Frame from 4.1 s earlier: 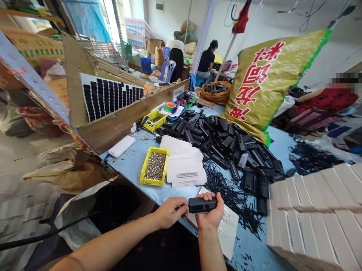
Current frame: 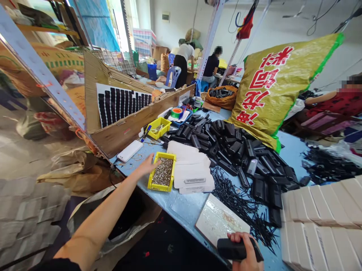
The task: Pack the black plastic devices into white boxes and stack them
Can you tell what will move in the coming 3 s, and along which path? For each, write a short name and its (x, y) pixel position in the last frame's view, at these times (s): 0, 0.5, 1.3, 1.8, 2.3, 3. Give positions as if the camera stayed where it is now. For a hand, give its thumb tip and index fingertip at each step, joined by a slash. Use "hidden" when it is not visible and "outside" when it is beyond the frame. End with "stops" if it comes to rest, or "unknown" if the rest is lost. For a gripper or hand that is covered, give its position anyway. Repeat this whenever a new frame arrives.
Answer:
black plastic device: (234, 249) (226, 237) (241, 230) (241, 223) (237, 224) (237, 223)
yellow bin of small metal parts: (162, 172) (163, 176) (169, 177) stops
left hand: (161, 158)/(158, 151) (159, 173)/(157, 161) (197, 198)/(194, 197) (217, 217)/(214, 210) (217, 216)/(208, 212) (219, 217)/(208, 215)
right hand: (243, 232)/(240, 237) (236, 223)/(232, 227) (253, 223)/(250, 228) (261, 218)/(255, 222) stops

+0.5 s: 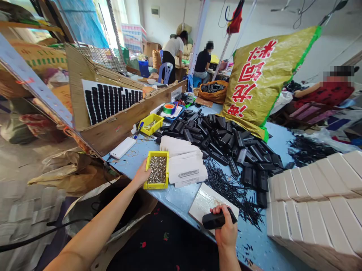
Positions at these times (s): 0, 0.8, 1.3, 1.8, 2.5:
black plastic device: (215, 220) (228, 211) (227, 204) stops
left hand: (153, 168)/(151, 156) (188, 187)/(186, 186) (207, 202)/(204, 197) (207, 202)/(199, 198) (208, 202)/(199, 201)
right hand: (224, 206)/(221, 211) (239, 204)/(236, 209) (244, 198)/(240, 202) stops

